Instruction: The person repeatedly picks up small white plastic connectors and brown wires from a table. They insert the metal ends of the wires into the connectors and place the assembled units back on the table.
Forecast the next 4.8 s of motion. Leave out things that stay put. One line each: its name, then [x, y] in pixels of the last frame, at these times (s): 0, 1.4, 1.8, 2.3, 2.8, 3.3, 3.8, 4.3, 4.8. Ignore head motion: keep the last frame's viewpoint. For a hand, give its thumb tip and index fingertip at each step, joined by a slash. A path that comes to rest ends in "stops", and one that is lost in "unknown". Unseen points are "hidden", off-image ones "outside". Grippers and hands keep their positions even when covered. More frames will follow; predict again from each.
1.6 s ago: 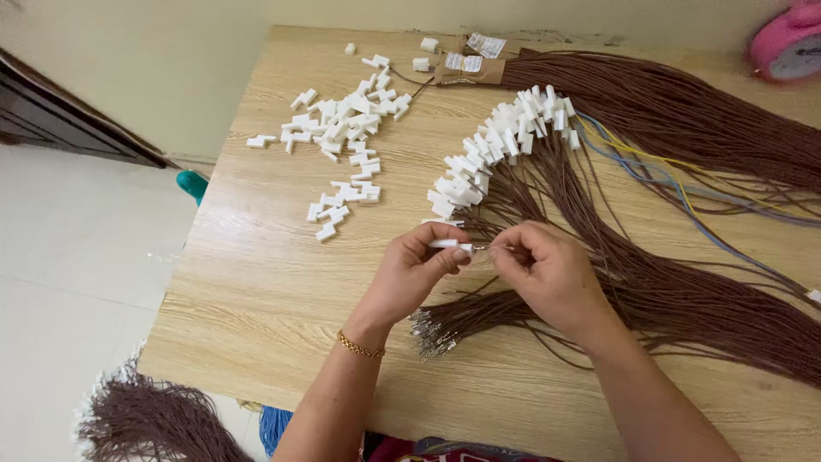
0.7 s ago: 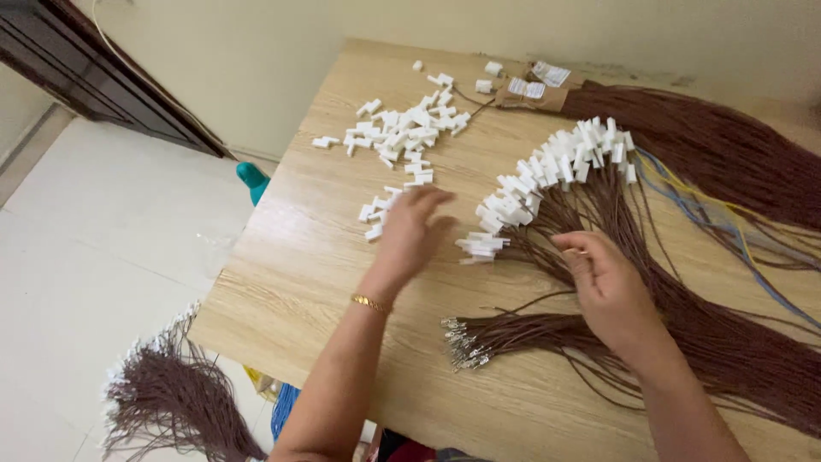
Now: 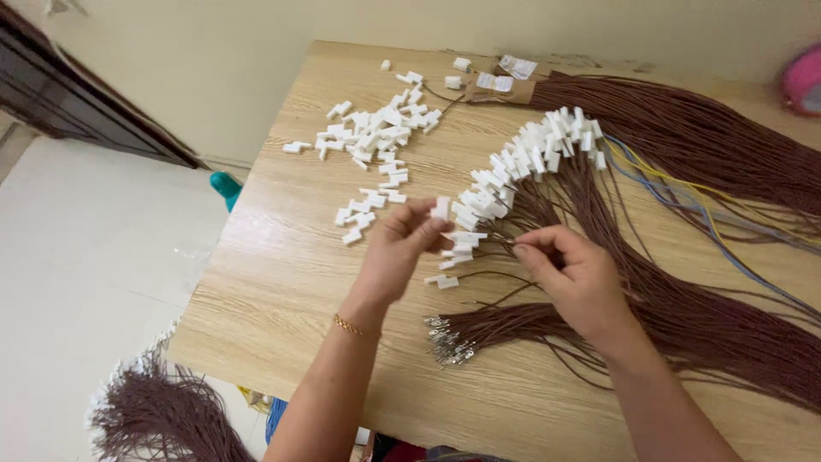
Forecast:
white plastic connector: [441, 209] [476, 251] [477, 254] [484, 263] [483, 260] hidden hidden hidden hidden
white plastic connector: [351, 236] [351, 236] [351, 236] [351, 236] [351, 236] [351, 236] [353, 237] [355, 238] [456, 256]
brown wire with metal terminal: [511, 243] [514, 258] [516, 260] [509, 270] [507, 267] hidden hidden hidden hidden
brown wire with metal terminal: hidden hidden hidden hidden hidden hidden [498, 298] [503, 264] [523, 244]
left hand: [436, 220]/[441, 208] [472, 253]/[481, 238] [472, 255]/[481, 241] [480, 260]/[488, 249] [479, 254]/[486, 250] [473, 214]/[475, 206] [367, 222]/[363, 211] [358, 247]/[352, 230] [463, 262]/[465, 241]
right hand: [521, 253]/[521, 245] [521, 269]/[525, 260] [523, 269]/[529, 261] [511, 276]/[518, 266] [511, 270]/[519, 266] [498, 281]/[497, 270] [507, 302]/[508, 297] [513, 274]/[515, 266] [538, 249]/[531, 248]

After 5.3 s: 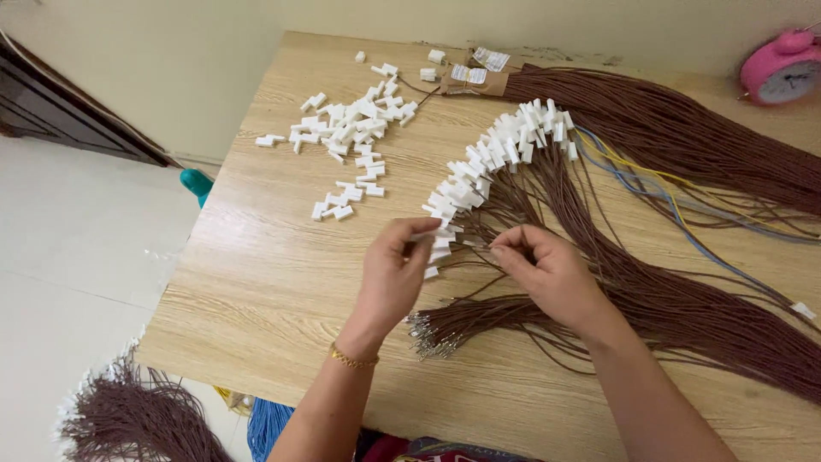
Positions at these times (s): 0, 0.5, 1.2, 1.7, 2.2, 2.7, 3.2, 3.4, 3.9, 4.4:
white plastic connector: [427, 234] [459, 234] [483, 238] [480, 232] [465, 237] [464, 230] [467, 232] [464, 234] hidden hidden
white plastic connector: [341, 213] [341, 213] [341, 213] [341, 213] [341, 213] [341, 213] [341, 213] [341, 213] [358, 223] [374, 232]
left hand: [432, 241]/[439, 229] [445, 239]/[452, 226] [458, 246]/[472, 229] [462, 249]/[470, 222] [450, 237]/[454, 226] [460, 243]/[457, 210] [473, 247]/[465, 218] [476, 249]/[468, 219] [359, 227]/[353, 205] [364, 240]/[370, 227]
right hand: [497, 252]/[494, 254] [502, 256]/[501, 250] [501, 252]/[501, 242] [505, 257]/[507, 249] [504, 259]/[511, 254] [503, 261]/[511, 255] [494, 256]/[501, 252] [496, 253]/[500, 253] [533, 224]/[527, 219] [496, 262]/[499, 256]

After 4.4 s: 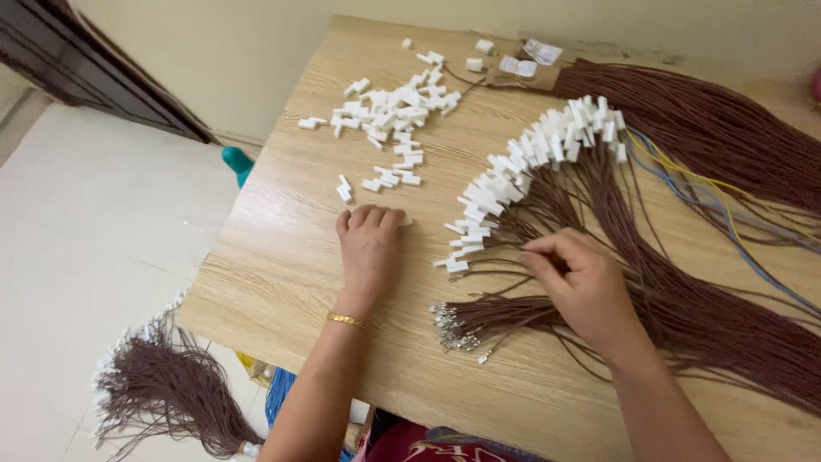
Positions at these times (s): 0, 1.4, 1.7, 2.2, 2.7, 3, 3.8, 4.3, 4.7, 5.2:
white plastic connector: [403, 219] [486, 242] [489, 242] [491, 242] [491, 242] [494, 245] hidden hidden hidden hidden
white plastic connector: [344, 189] [344, 189] [344, 189] [344, 189] [344, 189] [344, 189] [344, 189] [378, 191] [405, 192] [487, 227]
brown wire with metal terminal: hidden hidden hidden hidden hidden hidden hidden [494, 265] [516, 243] [519, 244]
left hand: [392, 226]/[399, 214] [482, 244]/[489, 218] [484, 245]/[491, 216] [483, 244]/[489, 215] [488, 247]/[491, 224] [492, 248]/[495, 229] [404, 173]/[401, 156] [351, 190]/[337, 187] [409, 199]/[409, 199] [468, 223]/[479, 215]
right hand: [526, 258]/[530, 252] [534, 264]/[538, 258] [533, 264]/[540, 257] [532, 263]/[542, 258] [530, 265]/[539, 260] [521, 263]/[531, 259] [484, 274]/[490, 268] [504, 266]/[510, 265] [527, 254]/[527, 248] [527, 256]/[532, 249]

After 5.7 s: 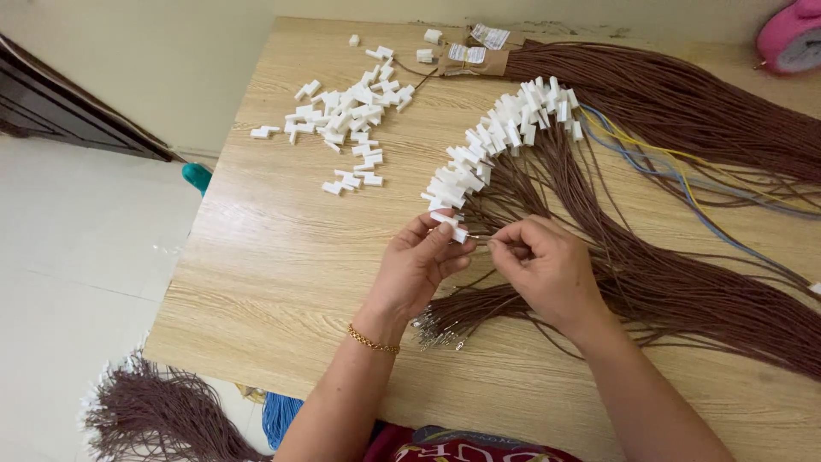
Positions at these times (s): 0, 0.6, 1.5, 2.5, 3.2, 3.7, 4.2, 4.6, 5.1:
white plastic connector: [332, 187] [332, 187] [331, 185] [437, 217] [450, 227] [452, 229] [454, 231] [461, 236] hidden
brown wire with metal terminal: hidden hidden [475, 284] [488, 231] [483, 235] [487, 236] [488, 240] [485, 244] hidden
left hand: [444, 225]/[451, 216] [458, 231]/[459, 224] [346, 181]/[339, 165] [430, 225]/[435, 211] [436, 221]/[445, 205] [445, 225]/[446, 211] [449, 229]/[446, 210] [461, 235]/[457, 218] [371, 187]/[364, 168]
right hand: [496, 248]/[500, 242] [488, 248]/[493, 241] [482, 287]/[482, 276] [502, 239]/[498, 231] [493, 243]/[496, 238] [495, 245]/[500, 240] [494, 250]/[501, 246] [491, 248]/[497, 244] [487, 259]/[486, 245]

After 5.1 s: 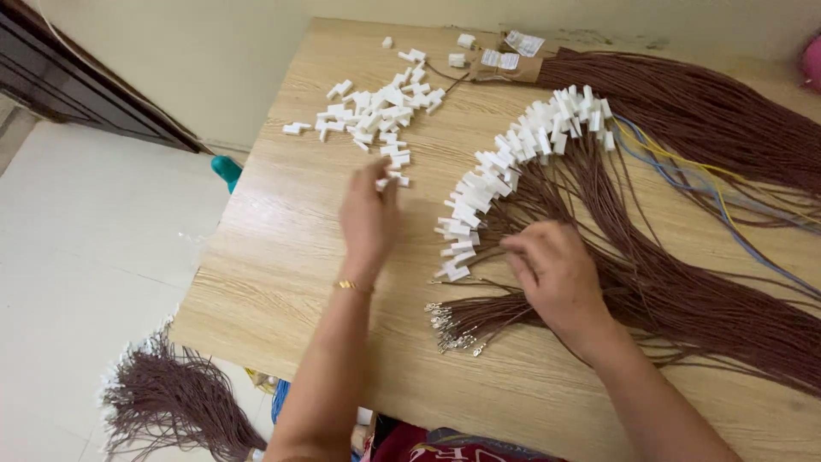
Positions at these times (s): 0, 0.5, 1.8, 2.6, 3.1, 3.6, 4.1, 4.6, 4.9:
white plastic connector: [378, 172] [380, 172] [469, 221] [472, 224] [473, 225] [481, 230] hidden hidden hidden
brown wire with metal terminal: hidden [479, 274] [505, 234] [506, 240] [505, 240] [500, 242] hidden hidden hidden
left hand: [393, 180]/[387, 160] [382, 182]/[373, 165] [459, 218]/[464, 204] [462, 219]/[461, 204] [464, 220]/[464, 208] [478, 229]/[472, 211] [469, 192]/[450, 155] [442, 245]/[439, 232] [401, 205]/[399, 190]
right hand: [509, 258]/[509, 244] [481, 279]/[488, 276] [514, 246]/[518, 235] [512, 249]/[521, 244] [512, 250]/[520, 242] [504, 247]/[514, 244] [502, 272]/[511, 267] [497, 325]/[490, 289] [511, 297]/[506, 287]

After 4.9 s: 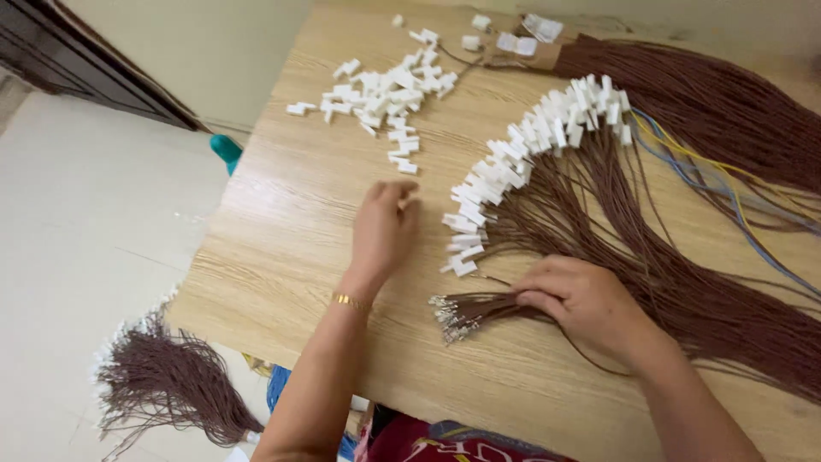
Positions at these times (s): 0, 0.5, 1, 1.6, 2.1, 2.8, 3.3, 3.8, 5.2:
white plastic connector: [407, 167] [410, 173] [490, 238] [489, 240] [494, 246] [504, 242] hidden hidden hidden
white plastic connector: hidden hidden [409, 151] [409, 151] [409, 151] [409, 151] [409, 151] [405, 158] [487, 228]
brown wire with metal terminal: [513, 294] [518, 256] [526, 242] [530, 246] [529, 253] [523, 248] hidden hidden hidden
brown wire with metal terminal: hidden hidden hidden hidden hidden hidden hidden [493, 287] [527, 245]
left hand: [412, 204]/[411, 188] [412, 183]/[412, 174] [480, 240]/[492, 226] [480, 238]/[491, 228] [488, 243]/[499, 233] [500, 238]/[512, 230] [415, 154]/[396, 144] [408, 163]/[391, 158] [474, 223]/[483, 216]
right hand: [524, 303]/[519, 292] [528, 266]/[528, 253] [538, 252]/[541, 244] [540, 256]/[547, 248] [538, 259]/[543, 251] [530, 253]/[535, 246] [504, 280]/[510, 273] [501, 324]/[497, 285] [538, 259]/[541, 252]

